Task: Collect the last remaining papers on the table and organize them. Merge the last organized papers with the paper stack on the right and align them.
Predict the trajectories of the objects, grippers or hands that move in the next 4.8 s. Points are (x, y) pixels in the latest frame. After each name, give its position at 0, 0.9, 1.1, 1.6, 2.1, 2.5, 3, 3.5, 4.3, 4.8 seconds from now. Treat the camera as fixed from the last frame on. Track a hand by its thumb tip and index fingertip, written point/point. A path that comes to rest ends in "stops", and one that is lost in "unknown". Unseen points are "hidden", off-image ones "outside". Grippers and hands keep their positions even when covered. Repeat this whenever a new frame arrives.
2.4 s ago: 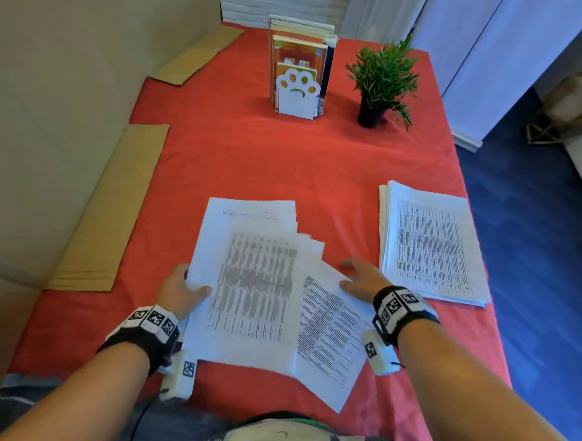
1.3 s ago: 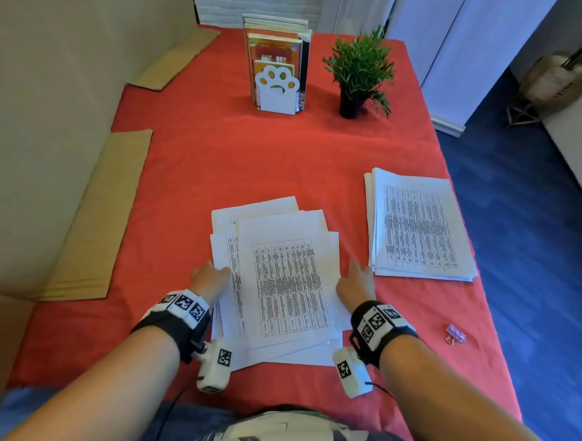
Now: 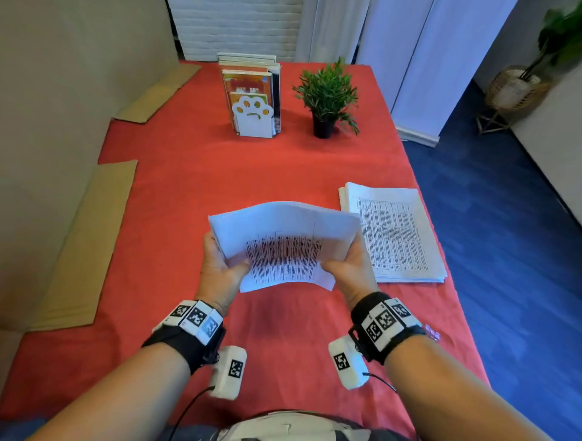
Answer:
loose printed paper sheets: (285, 247) (312, 262) (317, 265) (302, 269) (315, 280) (323, 293) (319, 302) (319, 239) (322, 249) (319, 244)
thick stack of printed papers: (393, 234) (389, 234) (389, 234) (378, 228) (348, 315) hidden hidden hidden hidden hidden
left hand: (253, 261)/(236, 234) (277, 277)/(278, 266) (282, 281)/(282, 271) (270, 288)/(269, 277) (280, 287)/(275, 281) (290, 290)/(258, 270) (283, 297)/(267, 285) (270, 252)/(263, 229) (287, 225)/(248, 204) (280, 240)/(260, 216)
right hand: (326, 265)/(331, 226) (429, 262)/(445, 256) (424, 264)/(439, 262) (408, 251)/(413, 250) (371, 296)/(369, 301) (382, 285)/(380, 293) (362, 302)/(357, 293) (362, 253)/(361, 244) (356, 265)/(360, 235) (357, 259)/(357, 230)

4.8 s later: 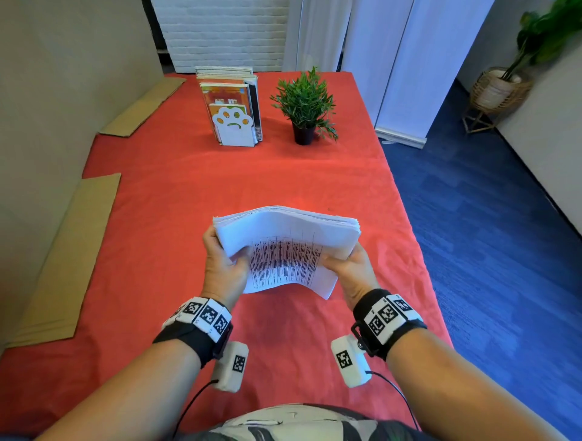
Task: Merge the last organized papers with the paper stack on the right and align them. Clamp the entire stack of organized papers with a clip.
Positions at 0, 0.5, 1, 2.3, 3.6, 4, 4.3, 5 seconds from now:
loose printed paper sheets: (286, 249) (286, 249) (298, 296) (282, 326) (279, 329) (280, 330) (281, 327) (274, 266)
purple binder clip: hidden hidden hidden (295, 309) (276, 257) (275, 264) (278, 262) (248, 208)
left hand: (249, 247)/(227, 224) (251, 252)/(238, 222) (262, 285)/(259, 269) (247, 316)/(237, 300) (258, 267)/(260, 265) (257, 268)/(260, 266) (256, 268)/(261, 267) (227, 221)/(230, 216)
right hand: (323, 262)/(323, 234) (333, 247)/(348, 198) (342, 269)/(341, 259) (298, 297)/(296, 311) (284, 255)/(274, 258) (279, 264)/(272, 259) (300, 298)/(285, 290) (320, 254)/(320, 247)

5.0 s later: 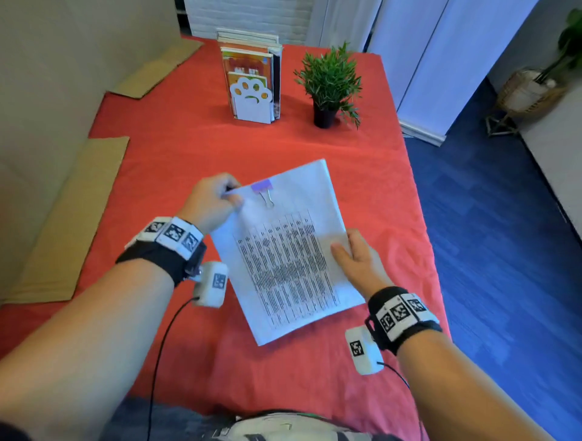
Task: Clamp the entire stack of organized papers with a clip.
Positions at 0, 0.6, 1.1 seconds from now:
loose printed paper sheets: (284, 253) (301, 216) (242, 211)
purple binder clip: (263, 188) (301, 173) (256, 172)
left hand: (240, 200)/(244, 195) (268, 245)/(270, 279) (226, 246)/(228, 234)
right hand: (333, 245)/(334, 238) (350, 237)/(343, 242) (308, 258)/(302, 253)

